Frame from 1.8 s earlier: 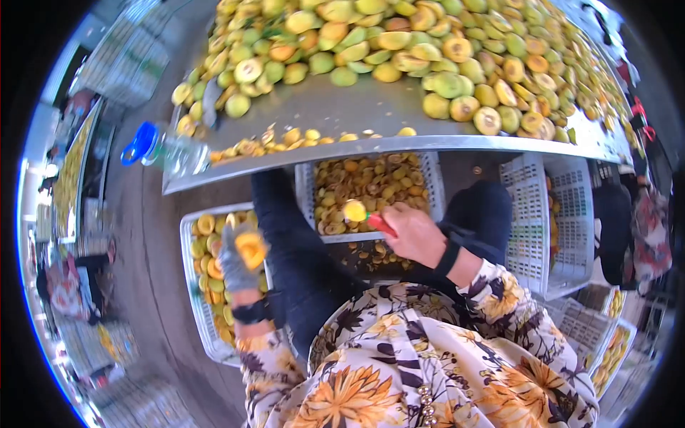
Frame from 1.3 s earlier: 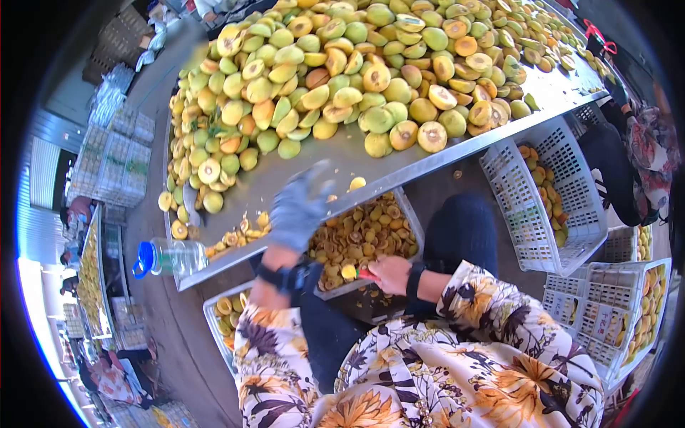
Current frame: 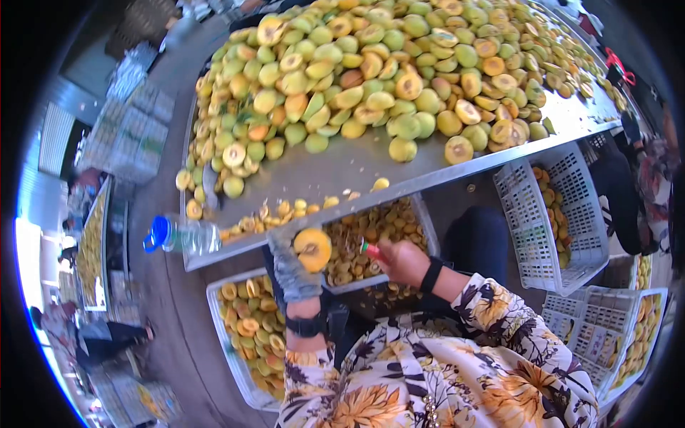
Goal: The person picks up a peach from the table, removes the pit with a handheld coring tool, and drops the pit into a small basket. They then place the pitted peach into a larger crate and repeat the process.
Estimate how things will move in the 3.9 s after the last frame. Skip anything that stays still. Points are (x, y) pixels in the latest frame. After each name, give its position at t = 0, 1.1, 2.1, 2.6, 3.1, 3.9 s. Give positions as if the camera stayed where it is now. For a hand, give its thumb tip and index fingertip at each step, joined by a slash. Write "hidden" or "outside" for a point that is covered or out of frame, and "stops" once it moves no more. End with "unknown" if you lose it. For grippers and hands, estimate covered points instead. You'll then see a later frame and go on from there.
red-handled coring tool: (374, 251) (360, 277) (354, 280) (353, 288) (343, 292) (344, 289)
orange-yellow peach half: (311, 249) (339, 263) (336, 260) (335, 275) stops
left hand: (269, 238)/(296, 224) (322, 258)/(329, 246) (313, 249)/(321, 238) (325, 252)/(339, 253) (320, 257)/(333, 256) (318, 247)/(335, 250)
right hand: (378, 262)/(382, 252) (359, 293)/(365, 281) (357, 293)/(360, 282) (356, 302)/(355, 294) (345, 318)/(343, 315) (349, 314)/(342, 311)

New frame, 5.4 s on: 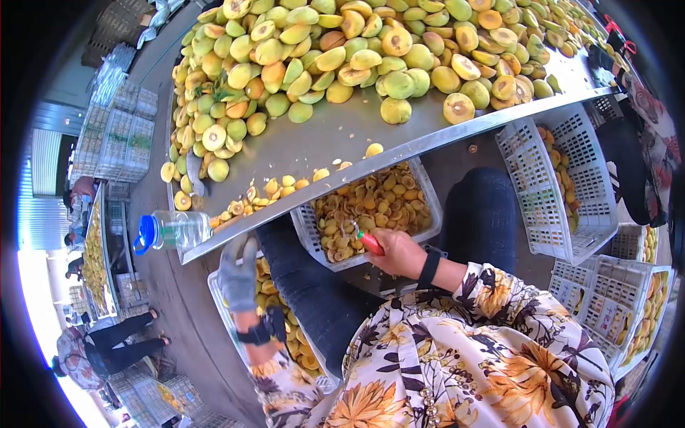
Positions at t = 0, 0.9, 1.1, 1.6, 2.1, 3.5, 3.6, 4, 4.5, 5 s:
red-handled coring tool: (370, 243) (384, 219) (374, 229) (382, 227) (373, 244) (379, 237) (383, 237) (392, 238) (432, 174) (357, 213)
yellow-green peach half: (395, 110) (331, 185) (340, 200) (361, 201) (356, 224) (277, 252) (262, 281) hidden hidden hidden
pale yellow peach half: hidden (350, 110) (350, 110) (350, 110) (350, 110) (350, 110) (350, 110) (350, 110) (378, 158) (333, 210)
left hand: (253, 245)/(243, 235) (303, 163)/(328, 160) (310, 186)/(330, 173) (340, 194)/(346, 172) (347, 197)/(367, 197) (265, 239)/(267, 228) (259, 270)/(248, 258) (317, 140)/(300, 120) (380, 177)/(382, 128) (310, 201)/(321, 192)
right hand: (370, 254)/(378, 246) (379, 237)/(384, 220) (369, 246)/(375, 231) (378, 244)/(386, 228) (378, 261)/(377, 248) (383, 249)/(383, 238) (388, 245)/(390, 235) (389, 252)/(391, 240) (416, 187)/(416, 171) (342, 226)/(351, 202)

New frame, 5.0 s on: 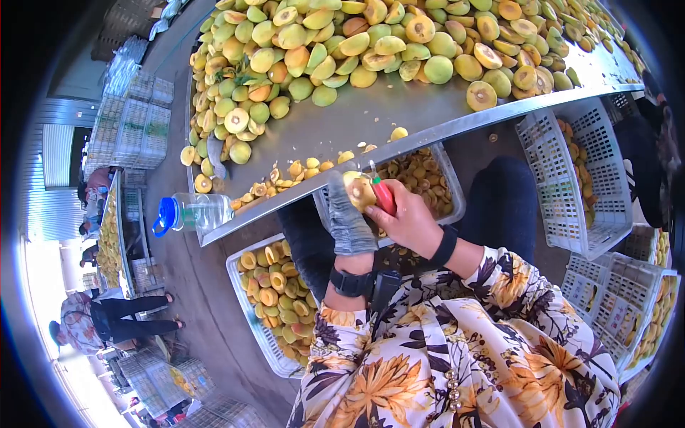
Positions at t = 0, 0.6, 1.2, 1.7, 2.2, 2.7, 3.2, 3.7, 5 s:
red-handled coring tool: (383, 194) (390, 215) (384, 214) (381, 224) (383, 223) (383, 229) (373, 227) (393, 221) (393, 205)
pale yellow peach half: (359, 190) (372, 194) (367, 190) (363, 203) (359, 202) (362, 210) (354, 195) (282, 268) hidden
peach pit with yellow flesh: hidden hidden hidden hidden hidden hidden (356, 208) (374, 206) hidden
green-skinned peach half: (324, 95) (324, 95) (324, 95) (324, 95) (324, 95) (324, 95) (324, 95) (324, 95) (353, 207)
left hand: (335, 182)/(346, 174) (343, 182)/(351, 171) (343, 174)/(356, 168) (352, 173)/(370, 178) (342, 171)/(364, 176) (342, 183)/(370, 189) (336, 174)/(348, 176) (287, 256)/(269, 249) (339, 198)/(353, 189)
right hand: (368, 207)/(378, 183) (387, 228)/(394, 215) (385, 233)/(385, 215) (384, 243)/(382, 233) (386, 245)/(383, 237) (385, 262)/(379, 259) (379, 257)/(370, 255) (393, 240)/(401, 229) (397, 222)/(382, 229)

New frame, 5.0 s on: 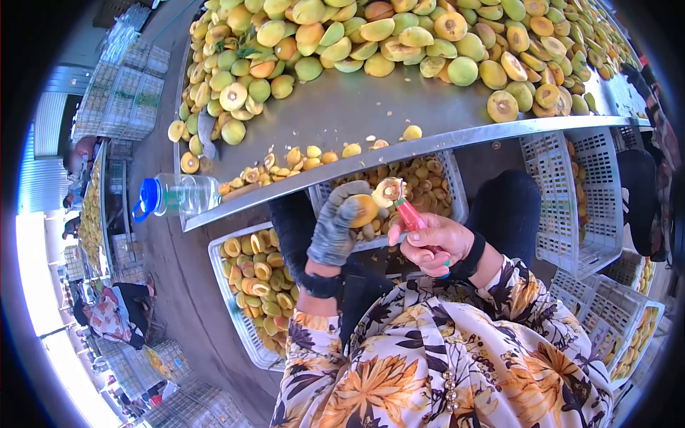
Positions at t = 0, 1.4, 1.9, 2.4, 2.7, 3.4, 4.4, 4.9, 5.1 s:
red-handled coring tool: (409, 215) (392, 238) (387, 246) (389, 247) (391, 242) (399, 233) (426, 235) (472, 176) (440, 170)
yellow peach half: hidden (370, 218) (363, 226) (368, 226) (363, 229) (357, 211) hidden hidden hidden
brown peach pit: hidden (370, 220) (363, 230) (368, 229) (363, 232) (379, 204) hidden hidden hidden
yellow peach half: hidden hidden hidden hidden hidden hidden hidden (412, 122) (409, 177)
left hand: (348, 199)/(362, 189) (353, 200)/(361, 188) (341, 189)/(362, 195) (342, 195)/(373, 197) (359, 192)/(379, 201) (318, 185)/(333, 177) (401, 70)/(375, 43) (422, 142)/(393, 83) (418, 207)/(396, 130)
right hand: (411, 235)/(393, 239) (387, 256)/(392, 242) (391, 261)/(390, 248) (391, 260)/(392, 248) (394, 256)/(390, 243) (392, 264)/(380, 260) (426, 251)/(431, 228) (457, 191)/(465, 163) (423, 181)/(421, 165)

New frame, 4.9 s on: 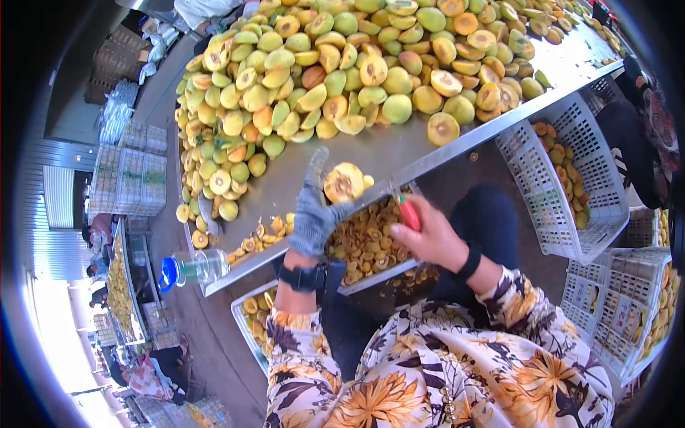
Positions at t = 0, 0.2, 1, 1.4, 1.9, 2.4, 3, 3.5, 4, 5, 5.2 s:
red-handled coring tool: (408, 213) (374, 218) (357, 265) (355, 282) (355, 292) (350, 293) (344, 294) (334, 287) (365, 269) (367, 258) (342, 262)
yellow peach half: (344, 183) (346, 231) (335, 246) (335, 269) (332, 284) (322, 270) (327, 276) (323, 265) hidden hidden hidden
large yellow peach half: hidden (352, 177) (352, 177) (352, 177) (352, 177) (352, 177) (352, 177) (352, 177) (352, 177) (323, 251) (332, 270)
left hand: (353, 198)/(322, 154) (358, 254)/(325, 197) (313, 246)/(322, 231) (320, 246)/(334, 244) (337, 274)/(345, 266) (300, 251)/(321, 246) (315, 258)/(327, 256) (305, 247)/(317, 240) (274, 313)/(269, 313) (283, 236)/(310, 229) (294, 248)/(323, 241)
right hand: (393, 231)/(400, 202) (357, 232)/(359, 217) (354, 282)/(360, 267) (360, 293)/(359, 280) (363, 308)/(360, 304) unknown

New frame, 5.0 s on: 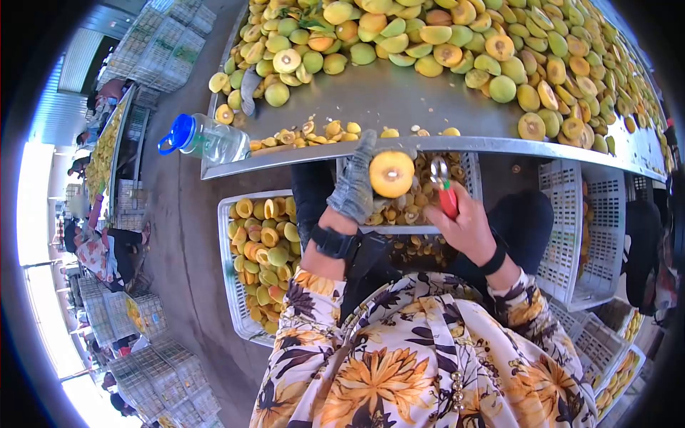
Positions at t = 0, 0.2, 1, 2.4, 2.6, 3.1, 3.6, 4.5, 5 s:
red-handled coring tool: (447, 199) (420, 191) (398, 214) (394, 215) (396, 215) (391, 222) (387, 226) (384, 220) (381, 233)
large yellow peach half: (392, 173) (393, 197) (378, 184) (383, 190) (384, 189) (383, 195) (373, 202) (371, 196) (370, 210)
left hand: (368, 134)/(393, 143) (370, 153)/(398, 162) (347, 167)/(369, 160) (370, 159)/(387, 163) (361, 164)/(384, 153) (371, 166)/(385, 168) (355, 156)/(389, 181) (364, 161)/(389, 177) (363, 177)/(385, 191)
right hand: (430, 211)/(441, 186) (400, 207)/(412, 179) (391, 227)/(403, 219) (391, 232)/(393, 220) (387, 239)/(385, 232) (393, 236)/(394, 225) (390, 240)/(391, 234) (379, 239)/(379, 236) (374, 263)/(366, 259)

